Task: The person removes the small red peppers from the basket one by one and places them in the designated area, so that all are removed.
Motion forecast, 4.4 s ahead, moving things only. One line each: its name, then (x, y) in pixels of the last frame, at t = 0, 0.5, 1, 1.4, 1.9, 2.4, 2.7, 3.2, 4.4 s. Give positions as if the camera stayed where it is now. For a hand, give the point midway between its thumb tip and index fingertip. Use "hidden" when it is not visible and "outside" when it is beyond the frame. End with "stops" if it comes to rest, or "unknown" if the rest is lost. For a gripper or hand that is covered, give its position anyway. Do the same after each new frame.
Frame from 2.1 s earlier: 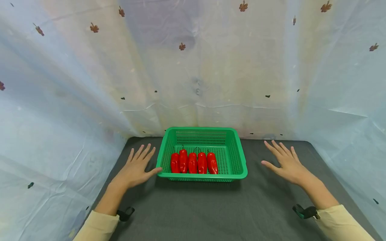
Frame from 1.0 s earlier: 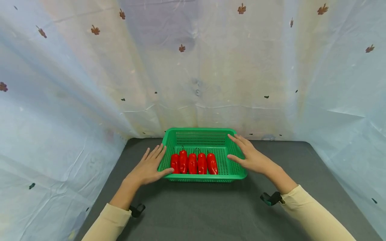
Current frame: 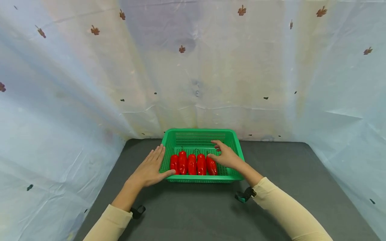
small red pepper: (212, 165) (212, 165) (212, 165) (212, 165) (213, 165) (212, 162) (213, 158) (216, 153) (243, 145)
right hand: (208, 149) (208, 153) (208, 159) (207, 161) (208, 162) (208, 156) (209, 152) (214, 147) (242, 139)

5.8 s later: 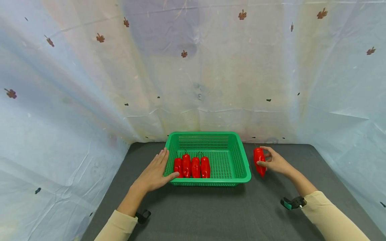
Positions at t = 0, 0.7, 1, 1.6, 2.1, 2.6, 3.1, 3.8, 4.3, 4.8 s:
right hand: (257, 156) (256, 161) (256, 161) (257, 160) (258, 153) (250, 146) (241, 143) (223, 146) (213, 149) (205, 154)

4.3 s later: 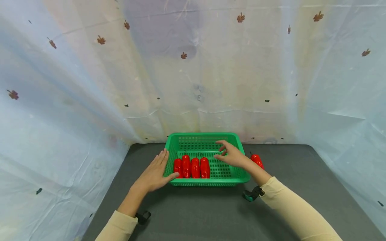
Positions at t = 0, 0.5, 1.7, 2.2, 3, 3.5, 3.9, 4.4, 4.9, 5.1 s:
small red pepper: (205, 168) (205, 168) (205, 168) (205, 168) (207, 168) (208, 165) (208, 162) (213, 156) (223, 152) (227, 152)
right hand: (212, 150) (205, 154) (201, 163) (201, 165) (203, 164) (203, 160) (203, 156) (209, 149) (219, 145) (223, 145)

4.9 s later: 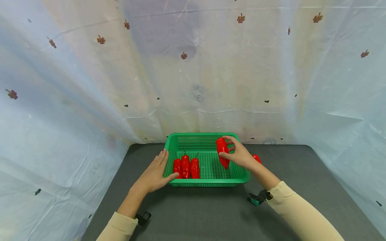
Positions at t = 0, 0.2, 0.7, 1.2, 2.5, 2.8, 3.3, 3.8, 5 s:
small red pepper: (223, 153) (227, 152) (237, 152) (249, 152) (270, 160) (270, 162) (269, 164) (268, 165) (268, 169)
right hand: (219, 146) (223, 145) (234, 145) (246, 145) (265, 155) (265, 156) (265, 158) (264, 159) (265, 150)

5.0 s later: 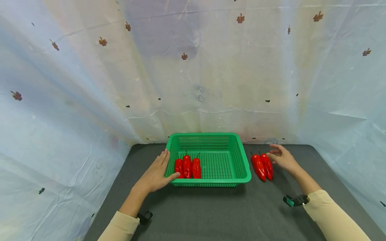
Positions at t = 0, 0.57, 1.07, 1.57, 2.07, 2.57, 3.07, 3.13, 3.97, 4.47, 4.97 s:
right hand: (266, 150) (257, 145) (246, 142) (232, 143) (218, 146) (209, 149) (202, 153) (201, 153) (194, 159) (193, 163) (193, 164)

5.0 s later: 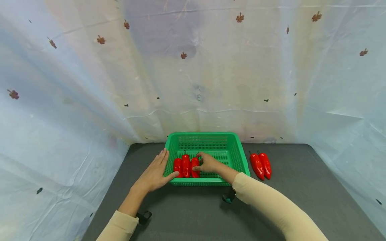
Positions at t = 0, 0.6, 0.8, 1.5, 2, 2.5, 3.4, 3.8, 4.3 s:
small red pepper: (195, 168) (195, 167) (196, 167) (197, 164) (197, 162) (198, 158) (213, 151) (223, 151) (237, 149)
right hand: (192, 163) (192, 165) (192, 164) (193, 158) (192, 156) (194, 152) (211, 144) (220, 144) (235, 143)

